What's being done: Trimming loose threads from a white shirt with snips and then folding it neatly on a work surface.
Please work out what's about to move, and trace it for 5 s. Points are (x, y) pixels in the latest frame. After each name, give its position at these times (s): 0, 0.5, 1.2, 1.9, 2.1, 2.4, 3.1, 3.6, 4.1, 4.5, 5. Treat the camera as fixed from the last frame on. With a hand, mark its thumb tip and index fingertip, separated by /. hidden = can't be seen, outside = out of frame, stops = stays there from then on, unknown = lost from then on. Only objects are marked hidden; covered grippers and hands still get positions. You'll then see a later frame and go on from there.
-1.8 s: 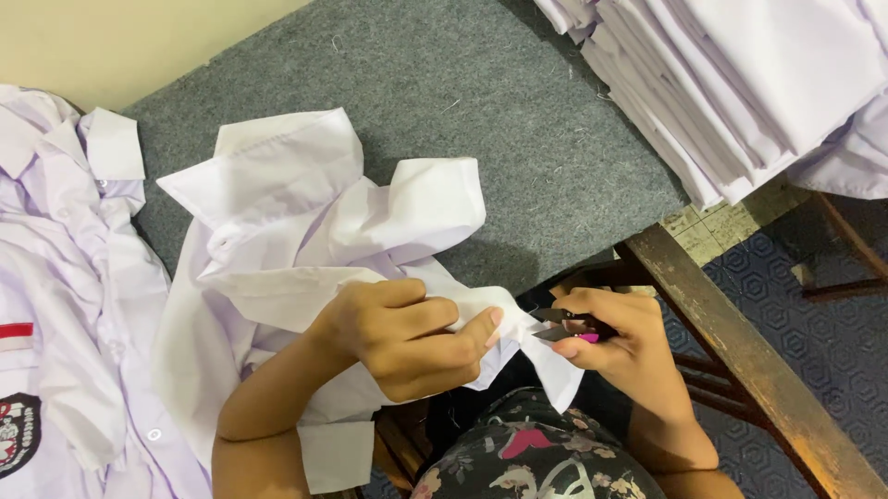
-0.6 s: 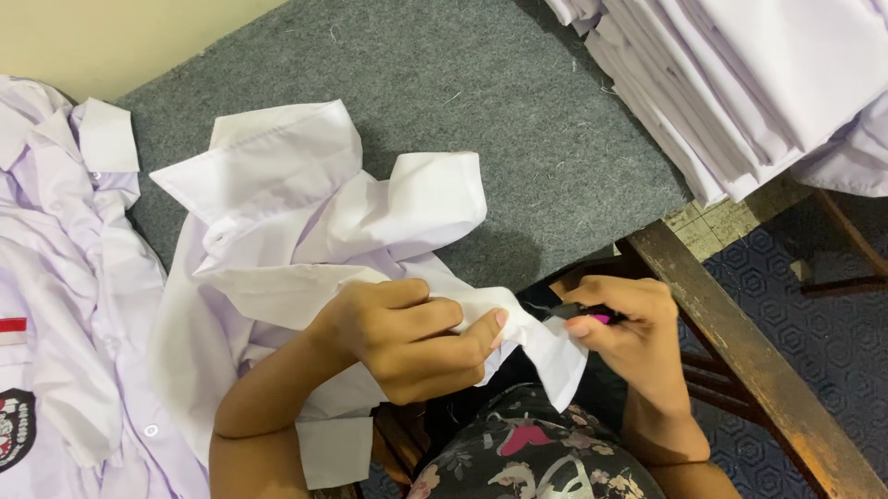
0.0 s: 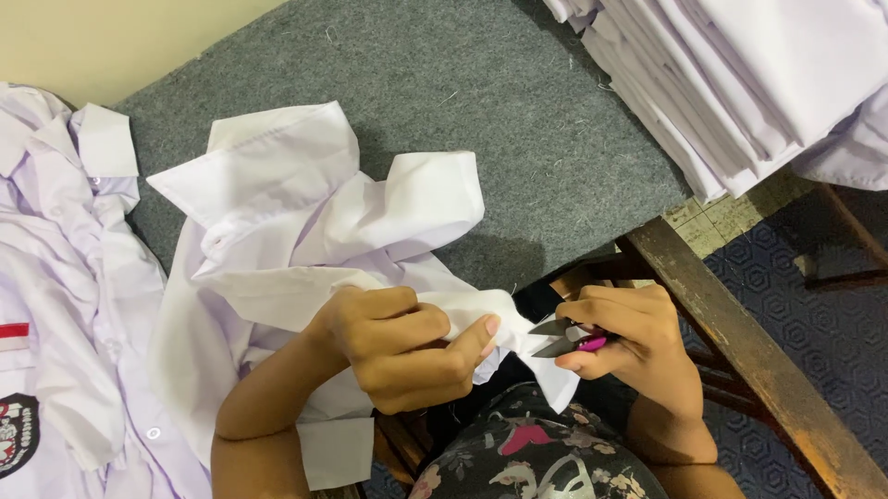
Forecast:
left hand: (485, 348)/(459, 347) (488, 344)/(473, 333) (491, 369)/(515, 356) (479, 345)/(511, 342) (497, 345)/(510, 344) (515, 329)/(506, 342) (513, 328)/(511, 341) (506, 337)/(513, 345) (496, 356)/(509, 359) (499, 362)/(513, 367) (502, 359)/(512, 365)
right hand: (558, 366)/(559, 318) (555, 370)/(558, 324) (556, 374)/(553, 324) (554, 373)/(563, 315) (551, 364)/(564, 323) (549, 359)/(559, 318) (554, 337)/(562, 314) (553, 356)/(558, 313) (551, 368)/(548, 324) (549, 367)/(549, 330) (552, 358)/(551, 329)

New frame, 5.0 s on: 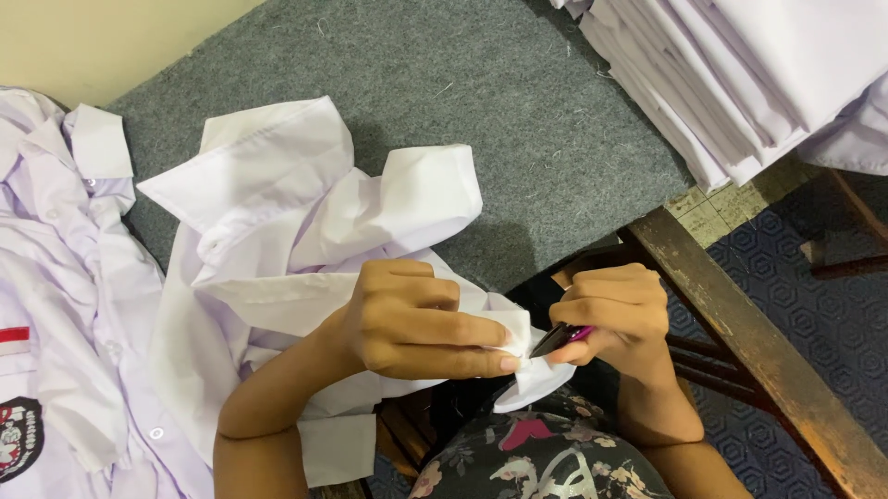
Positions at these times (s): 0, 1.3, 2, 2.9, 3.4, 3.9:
white shirt with pocket badge: (308, 262) (308, 257) (358, 311) (322, 294) (335, 245) (360, 193)
black and pink thread snips: (561, 337) (575, 332) (576, 153) (572, 180) stops
left hand: (498, 356)/(510, 362) (508, 300)/(504, 308) (462, 193)/(439, 200) (237, 208)/(155, 170) (85, 175)/(38, 151) (129, 243)/(116, 214)
right hand: (551, 353)/(551, 323) (506, 323)/(518, 292) (565, 168)/(587, 139) (452, 339)/(471, 268) (509, 130)/(494, 117) (389, 31)/outside

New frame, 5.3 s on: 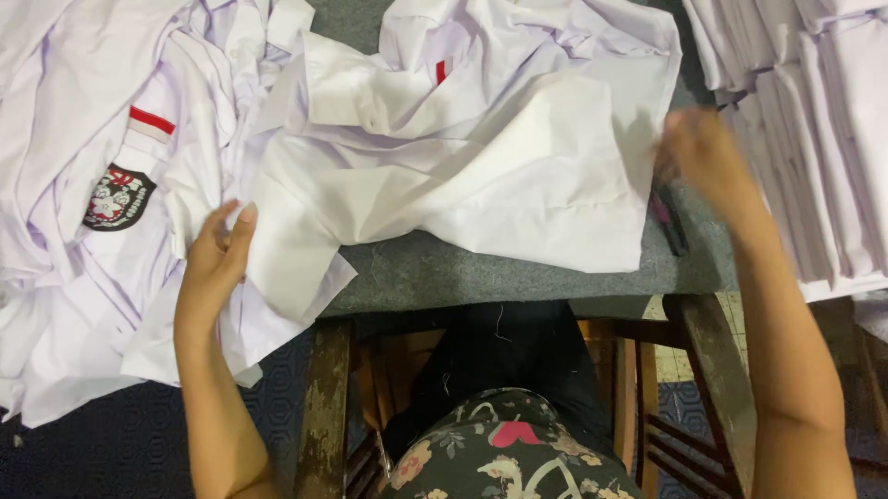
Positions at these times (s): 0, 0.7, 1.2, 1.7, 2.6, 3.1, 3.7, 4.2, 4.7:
white shirt with pocket badge: (472, 152) (487, 191) (484, 203) (478, 189) (476, 95) (483, 99) (490, 107) (486, 168) (489, 160)
left hand: (247, 211)/(241, 204) (264, 293)/(213, 260) (286, 206)/(273, 157) (315, 124)/(317, 101) (287, 94)/(223, 54) (299, 171)/(304, 177) (304, 168)/(295, 160) (302, 292)/(258, 254) (247, 242)/(310, 200)
right hand: (670, 122)/(660, 154) (692, 288)/(696, 257) (701, 224)/(704, 216) (630, 180)/(643, 174) (715, 111)/(727, 97) (738, 165)/(741, 168) (734, 173)/(741, 189) (716, 249)/(743, 269) (708, 168)/(692, 154)

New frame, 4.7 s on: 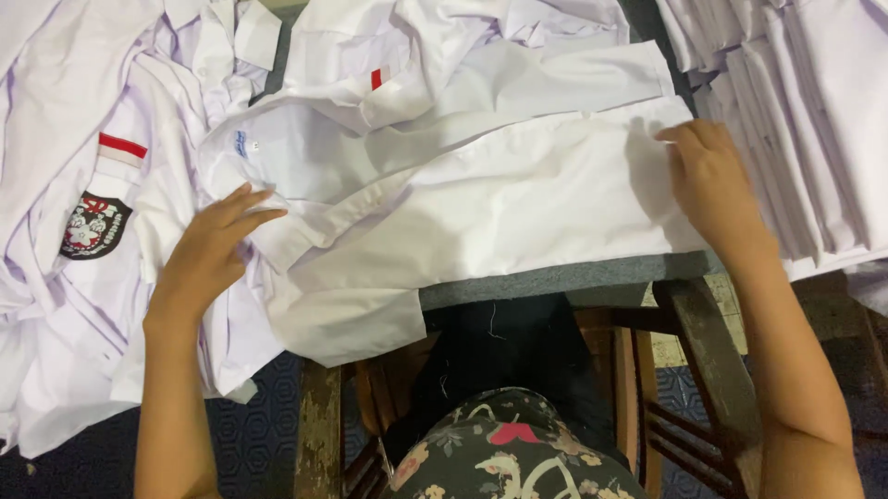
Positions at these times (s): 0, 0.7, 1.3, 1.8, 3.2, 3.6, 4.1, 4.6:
white shirt with pocket badge: (458, 159) (441, 162) (445, 158) (444, 159) (441, 170) (436, 164) (431, 168) (432, 157)
left hand: (223, 261)/(282, 214) (204, 116)/(192, 106) (335, 203)/(337, 172) (388, 239)/(374, 190) (302, 164)/(274, 95) (264, 94)/(237, 79) (220, 107)/(191, 103) (232, 145)/(225, 125)
right hand: (678, 151)/(662, 138) (613, 84)/(631, 81) (557, 178)/(558, 174) (510, 214)/(500, 185) (600, 96)/(594, 94) outside (511, 12)/outside outside

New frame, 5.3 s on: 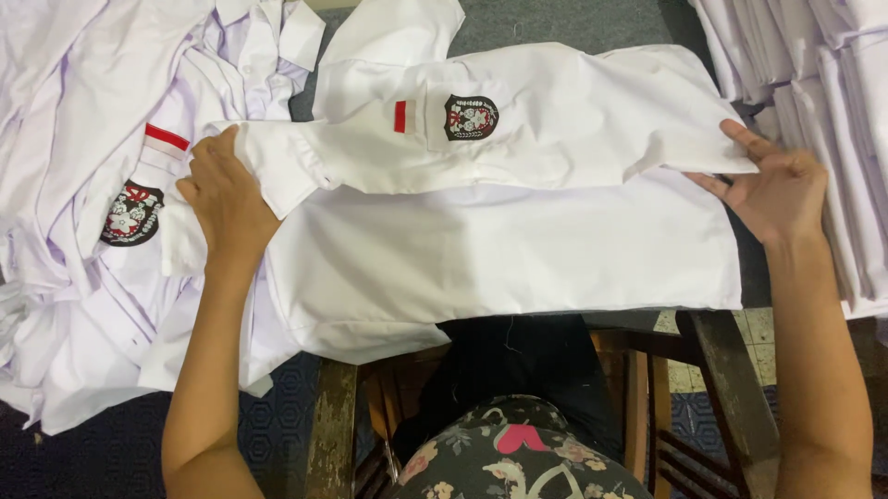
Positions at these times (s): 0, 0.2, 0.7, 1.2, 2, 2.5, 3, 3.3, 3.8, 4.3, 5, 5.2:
left hand: (257, 182)/(226, 132) (258, 168)/(204, 136) (267, 188)/(271, 138) (234, 202)/(268, 189) (291, 30)/(290, 58) (294, 37)/(290, 53) (326, 12)/(306, 44) (326, 27)/(305, 19) (401, 90)/(400, 64) (404, 94)/(400, 65) (469, 94)/(457, 62) (468, 95)/(456, 62)
right hand: (764, 165)/(758, 161) (713, 148)/(722, 124) (715, 156)/(722, 125) (723, 148)/(718, 121) (659, 17)/(681, 31) (648, 19)/(672, 15) (522, 83)/(512, 59) (515, 96)/(505, 71) (495, 126)/(481, 108) (597, 103)/(600, 74) (636, 51)/(633, 27) (660, 53)/(682, 19)

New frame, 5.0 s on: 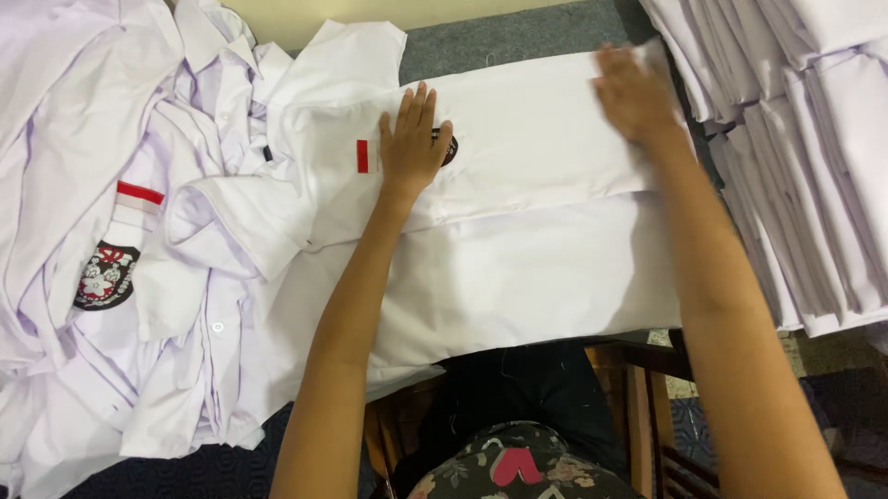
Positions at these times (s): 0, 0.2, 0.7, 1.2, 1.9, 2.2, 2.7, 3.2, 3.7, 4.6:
left hand: (446, 123)/(432, 92) (445, 123)/(431, 92) (445, 125)/(432, 94) (491, 186)/(487, 155) (480, 188)/(479, 151) (297, 150)/(299, 130) (316, 156)/(304, 128) (343, 256)/(340, 218) (346, 305)/(334, 267) (346, 306)/(336, 267)
right hand: (607, 72)/(603, 48) (630, 72)/(650, 38) (637, 124)/(646, 93) (493, 209)/(485, 174) (630, 162)/(647, 122) (411, 185)/(401, 152) (491, 140)/(487, 111) (451, 237)/(442, 227) (475, 261)/(465, 234) (649, 304)/(657, 248)

